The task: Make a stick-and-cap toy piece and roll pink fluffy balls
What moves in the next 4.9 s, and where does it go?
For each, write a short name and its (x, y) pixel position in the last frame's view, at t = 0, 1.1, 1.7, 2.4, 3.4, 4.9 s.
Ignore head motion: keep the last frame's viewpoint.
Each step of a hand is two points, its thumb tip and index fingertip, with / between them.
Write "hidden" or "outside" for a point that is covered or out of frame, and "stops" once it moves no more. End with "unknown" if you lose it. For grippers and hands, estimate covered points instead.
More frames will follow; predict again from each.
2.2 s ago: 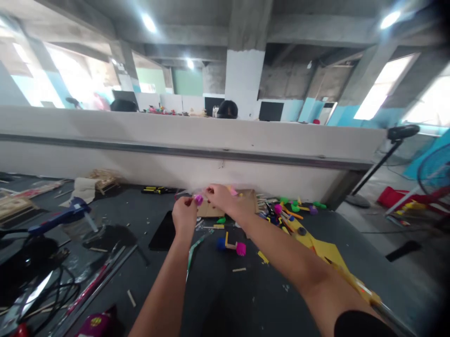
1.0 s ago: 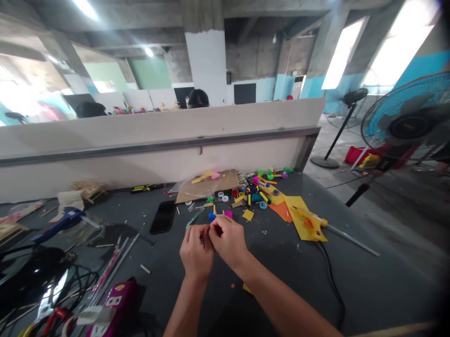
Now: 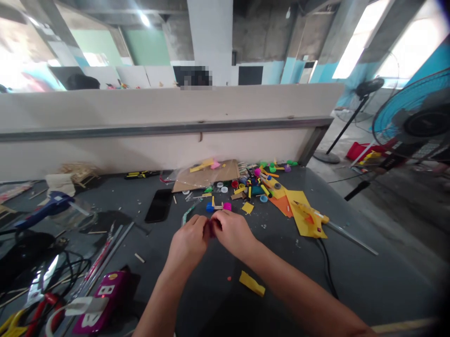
clear plastic bag of pink clay: (212, 227) (210, 228) (208, 227) (208, 233) (207, 236) (203, 236)
left hand: (207, 225)/(209, 230) (193, 232)/(197, 233) (197, 232)/(196, 232) (193, 234)/(198, 240) (202, 231)/(202, 227) (210, 235)/(203, 231)
right hand: (216, 221)/(212, 224) (228, 230)/(228, 230) (229, 228)/(217, 225) (216, 237)/(216, 241) (226, 236)/(220, 221) (214, 246)/(215, 230)

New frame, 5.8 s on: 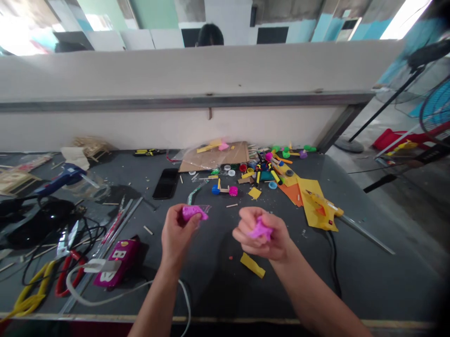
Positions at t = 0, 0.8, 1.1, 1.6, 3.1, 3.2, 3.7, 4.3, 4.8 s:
clear plastic bag of pink clay: (193, 213) (192, 202) stops
small lump of pink clay: (260, 231) (229, 210) (230, 215) (227, 212) (233, 212) stops
left hand: (199, 214)/(189, 208) (221, 207)/(218, 196) (226, 214)/(227, 210) (224, 208)/(227, 204) (230, 211)/(235, 209) (235, 215)/(234, 210) (230, 212)/(235, 208) (229, 213)/(228, 206) (232, 215)/(235, 210)
right hand: (256, 214)/(251, 226) (227, 217)/(230, 203) (226, 221)/(233, 205) (225, 221)/(229, 205) (233, 216)/(229, 207) (234, 217)/(227, 208) (237, 217)/(231, 206) (233, 217)/(228, 208) (233, 219)/(232, 205)

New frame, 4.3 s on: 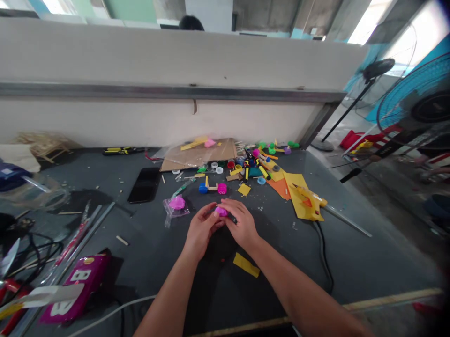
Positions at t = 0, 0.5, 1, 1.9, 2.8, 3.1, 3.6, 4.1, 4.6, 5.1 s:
left hand: (219, 212)/(218, 205) (223, 214)/(225, 209) (214, 213)/(220, 208) (218, 212)/(220, 211) (221, 215)/(223, 215) (212, 212)/(221, 218) (217, 213)/(223, 219) (216, 213)/(222, 217) (220, 216)/(220, 213) (218, 216)/(216, 211)
right hand: (223, 216)/(218, 207) (224, 218)/(222, 203) (216, 221)/(214, 210) (215, 225)/(218, 204) (218, 223)/(219, 211) (216, 223)/(217, 213) (215, 227)/(214, 214) (218, 222)/(216, 213) (221, 220)/(217, 216) (221, 218)/(218, 214)

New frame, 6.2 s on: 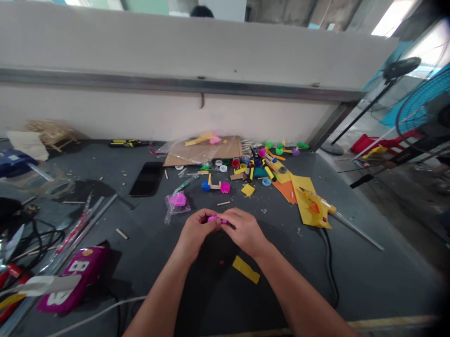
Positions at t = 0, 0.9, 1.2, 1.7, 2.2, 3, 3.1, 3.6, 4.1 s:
small lump of pink clay: (216, 220) (171, 226) (173, 226) (183, 231) (212, 222) (222, 229) (224, 230) (231, 234) hidden
left hand: (221, 220)/(218, 218) (178, 222)/(180, 219) (171, 218)/(179, 217) (186, 220)/(189, 215) (217, 219)/(220, 209) (224, 223)/(231, 210) (221, 219)/(236, 208) (220, 216)/(239, 210) (217, 210)/(233, 197)
right hand: (223, 223)/(215, 218) (178, 206)/(179, 201) (179, 211)/(181, 202) (212, 211)/(209, 203) (230, 245)/(217, 228) (204, 260)/(206, 212) (184, 308)/(183, 238) (205, 255)/(213, 208) (214, 244)/(219, 199)

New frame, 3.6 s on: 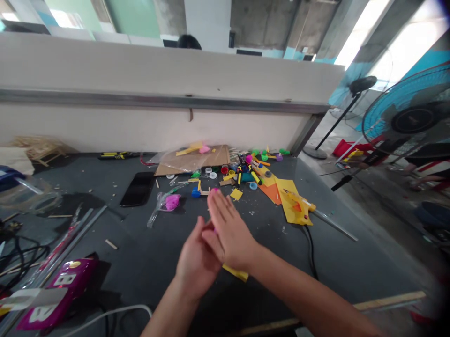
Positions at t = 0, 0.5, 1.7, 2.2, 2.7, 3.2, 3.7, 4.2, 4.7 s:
left hand: (206, 216)/(224, 210) (204, 211)/(219, 199) (198, 208)/(220, 197) (201, 204)/(218, 194) (204, 217)/(214, 213) (209, 224)/(215, 221) (214, 227)/(217, 227) (219, 228)/(219, 230) (216, 228)/(218, 231)
right hand: (193, 251)/(199, 208) (200, 240)/(204, 199) (200, 240)/(200, 202) (200, 242)/(201, 201) (206, 235)/(211, 223) (210, 240)/(212, 223) (212, 241)/(211, 219) (213, 247)/(214, 215) (211, 248)/(212, 220)

